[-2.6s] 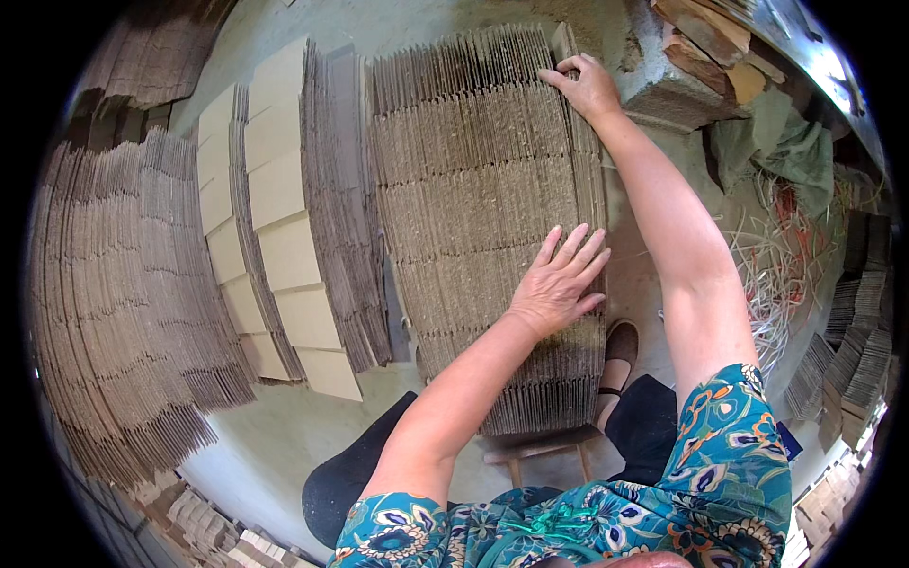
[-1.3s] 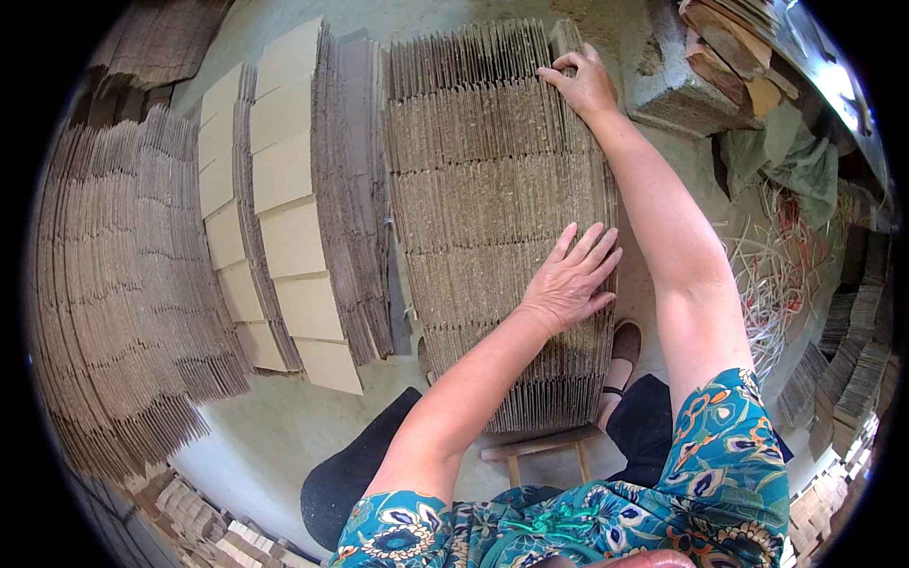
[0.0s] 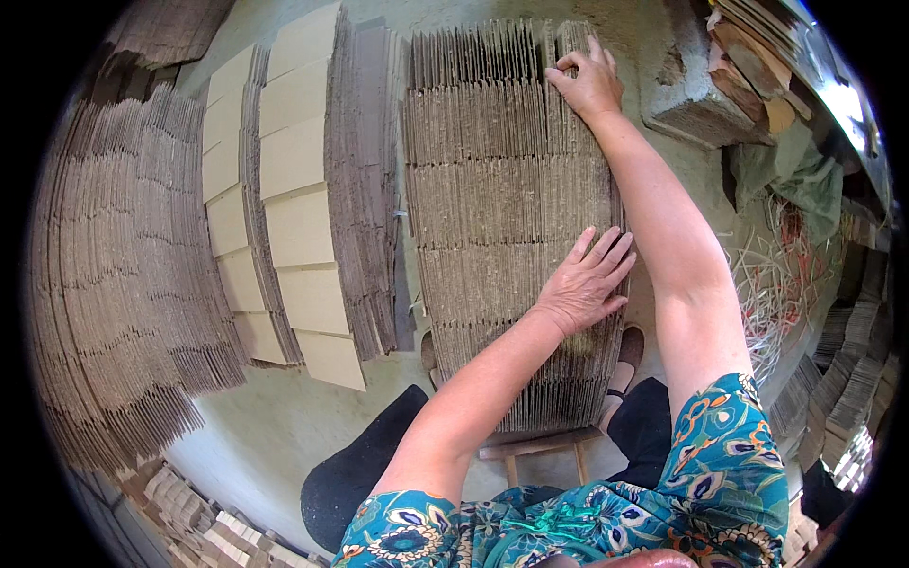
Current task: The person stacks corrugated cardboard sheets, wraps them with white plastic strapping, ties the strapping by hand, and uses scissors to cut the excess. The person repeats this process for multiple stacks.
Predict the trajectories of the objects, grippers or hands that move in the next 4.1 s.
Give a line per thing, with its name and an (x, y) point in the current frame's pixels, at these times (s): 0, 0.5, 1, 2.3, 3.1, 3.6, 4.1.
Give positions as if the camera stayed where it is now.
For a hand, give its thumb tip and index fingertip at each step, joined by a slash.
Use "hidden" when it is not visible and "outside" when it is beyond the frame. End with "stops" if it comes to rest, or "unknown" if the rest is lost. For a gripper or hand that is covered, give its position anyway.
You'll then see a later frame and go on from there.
left hand: (624, 302)/(633, 252) (624, 301)/(633, 251) (625, 300)/(631, 252) (625, 300)/(635, 251) (630, 296)/(644, 249) (629, 281)/(639, 251) (630, 279)/(638, 251)
right hand: (555, 71)/(559, 66) (535, 72)/(548, 70) (523, 71)/(531, 70) (493, 71)/(509, 67) (486, 71)/(499, 61) (467, 77)/(487, 68) (450, 77)/(475, 72)

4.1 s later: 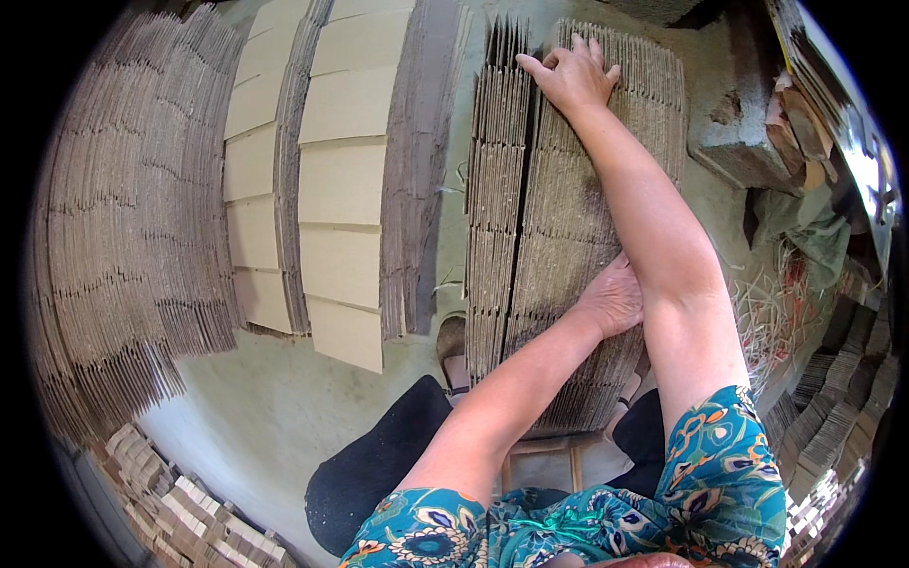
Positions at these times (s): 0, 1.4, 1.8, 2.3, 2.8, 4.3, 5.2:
stack of corrugated cardboard sheets: (571, 220) (562, 241) (578, 231) (579, 236) (591, 235) (551, 225) (567, 266)
thin bunch of flat cardboard sheets: (480, 213) (458, 223) (385, 206) (330, 181) (347, 230) stops
white plastic strap: (453, 182) (453, 182) (453, 182) (453, 182) (453, 182) (701, 245) (561, 187)
left hand: (667, 293)/(676, 268) (459, 240)/(443, 219) (377, 234)/(358, 200) (278, 148)/(254, 129) (533, 276)/(495, 224) (636, 321)/(638, 291) (523, 232)/(488, 197)
right hand: (527, 64)/(549, 65) (503, 87)/(520, 59) (537, 84)/(541, 60) (532, 93)/(535, 64) (692, 165)/(706, 162) (641, 220)/(640, 214) (588, 211)/(585, 204)

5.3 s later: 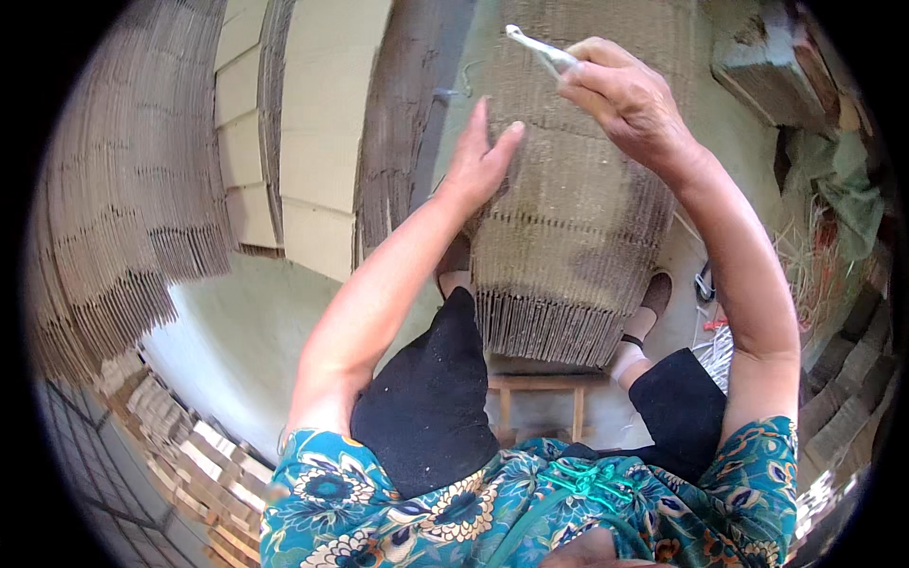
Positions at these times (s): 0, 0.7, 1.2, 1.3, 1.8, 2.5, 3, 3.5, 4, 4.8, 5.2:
stack of corrugated cardboard sheets: (571, 173) (569, 154) (573, 158) stops
white plastic strap: (557, 60) (620, 108) (616, 103) (610, 102) (614, 100) (513, 85) (494, 80) (495, 78) (510, 85) (517, 89) (506, 82)
left hand: (522, 135)/(487, 99) (470, 104)/(468, 105) (454, 122)/(454, 124) (471, 104)/(473, 106) (480, 75)/(494, 75) (495, 79)/(502, 77) (482, 70)/(493, 70) (478, 79)/(489, 76) (492, 88)/(497, 96) (509, 85)/(508, 81) (516, 86)/(515, 83)
right hand: (570, 97)/(566, 90) (502, 76)/(505, 74) (503, 68)/(507, 67) (501, 67)/(506, 65) (497, 50)/(505, 53) (505, 60)/(516, 58) (511, 86)/(528, 83) (511, 73)/(512, 64) (527, 74)/(546, 70) (526, 103)/(540, 96) (484, 65)/(503, 62)

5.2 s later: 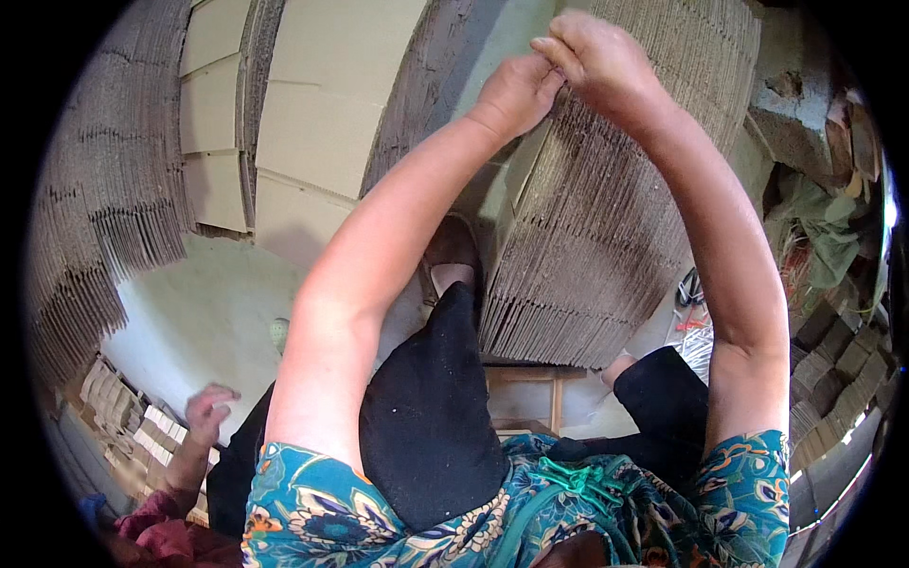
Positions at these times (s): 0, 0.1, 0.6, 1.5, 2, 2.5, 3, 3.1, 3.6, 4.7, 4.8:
white plastic strap: (560, 71) (558, 72) (586, 80) (567, 71) (569, 88) (578, 73) (638, 85) stops
white plastic strap: hidden hidden hidden hidden hidden hidden hidden (696, 251) (696, 251) (680, 243) (697, 199)
left hand: (559, 75)/(555, 71) (561, 75)/(558, 73) (562, 62)/(569, 82) (563, 77)/(563, 70) (565, 62)/(564, 55) (549, 86)/(542, 82) (523, 265)/(551, 123) (500, 386)/(535, 256) (450, 271)/(466, 178) (480, 108)/(484, 108) (488, 112)/(498, 109)
right hand: (542, 47)/(560, 48) (539, 44)/(559, 42) (581, 60)/(592, 55) (585, 76)/(585, 69) (588, 60)/(577, 50) (602, 68)/(608, 68) (657, 159)/(670, 100) (625, 200)/(639, 147) (728, 206)/(727, 189) (707, 207)/(694, 204) (709, 211)/(691, 200)

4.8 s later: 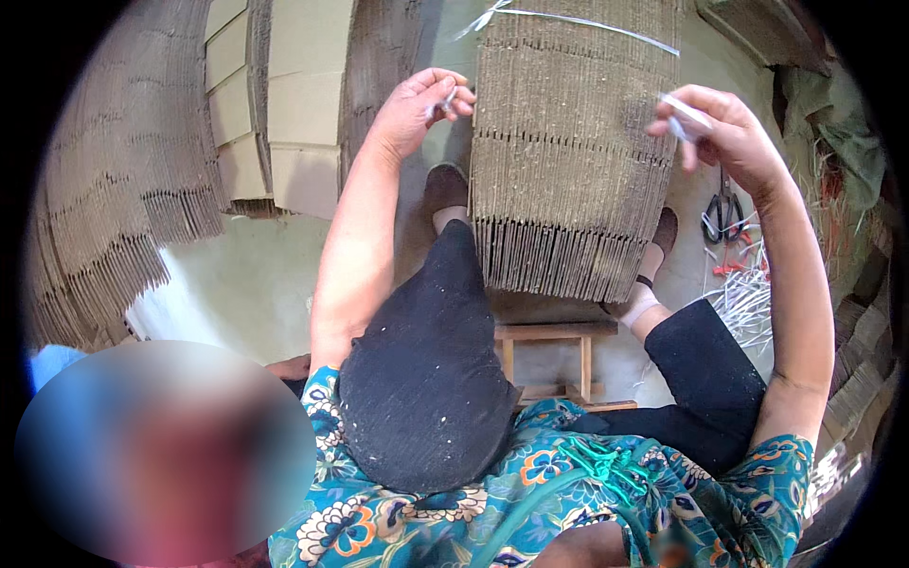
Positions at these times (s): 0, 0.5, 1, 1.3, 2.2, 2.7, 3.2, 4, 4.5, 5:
white plastic strap: (679, 121) (549, 67) (594, 117) (583, 106) (611, 108) (504, 89) (633, 115) (622, 118) (640, 118) (621, 116)
left hand: (450, 82)/(462, 79) (458, 80)/(468, 78) (467, 76)/(469, 71) (470, 83)/(471, 66) (467, 79)/(483, 77) (471, 88)/(467, 100) (449, 68)/(460, 91) (504, 95)/(507, 100) (505, 93)/(507, 114) (487, 102)/(491, 110)
right hand: (674, 116)/(656, 113) (543, 76)/(541, 70) (456, 119)/(444, 121) (424, 94)/(419, 87) (491, 84)/(498, 81) (507, 89)/(528, 79) (471, 96)/(486, 93) (452, 99)/(476, 96) (534, 100)/(529, 87) (502, 94)/(507, 96)

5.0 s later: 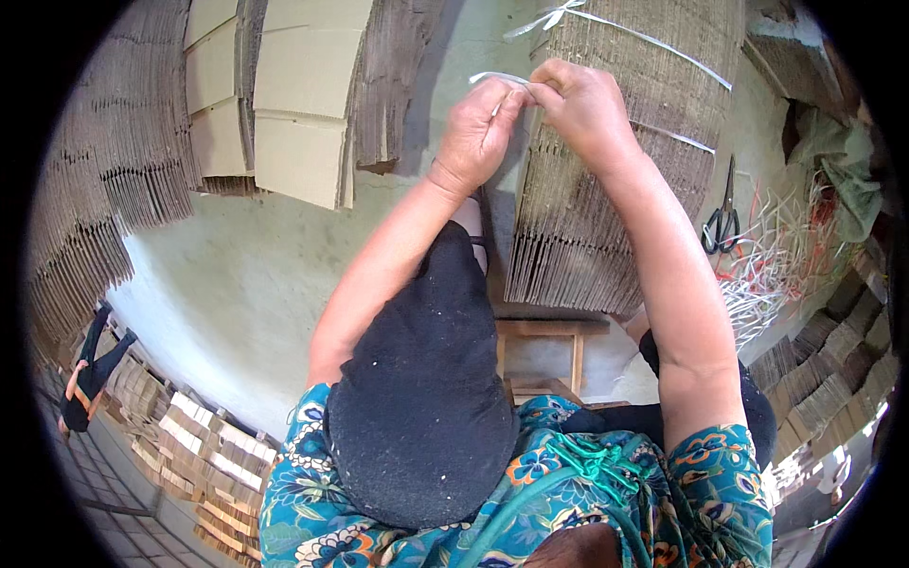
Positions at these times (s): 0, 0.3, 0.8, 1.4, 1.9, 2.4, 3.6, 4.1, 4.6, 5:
stack of corrugated cardboard sheets: (619, 125) (619, 125) (619, 125) (619, 125) (619, 125) (610, 101) (810, 497) hidden hidden hidden
white plastic strap: (639, 34) (639, 34) (639, 34) (639, 34) (639, 34) (634, 39) (812, 530) hidden hidden hidden
white plastic strap: (653, 129) (657, 130) (669, 136) (657, 130) (583, 110) (595, 123) (824, 478) hidden hidden hidden
left hand: (524, 93)/(523, 102) (530, 87)/(522, 83) (537, 108)/(537, 100) (528, 96)/(532, 91) (521, 100)/(517, 98) (545, 109)/(509, 77) unknown
right hand: (537, 86)/(539, 88) (535, 102)/(535, 97) (554, 104)/(548, 94) (546, 92)/(553, 89) (577, 107)/(583, 104) (681, 131)/(658, 128) (795, 458)/(815, 428) (812, 450)/(811, 435) (736, 285)/(732, 279) (757, 261)/(752, 259)

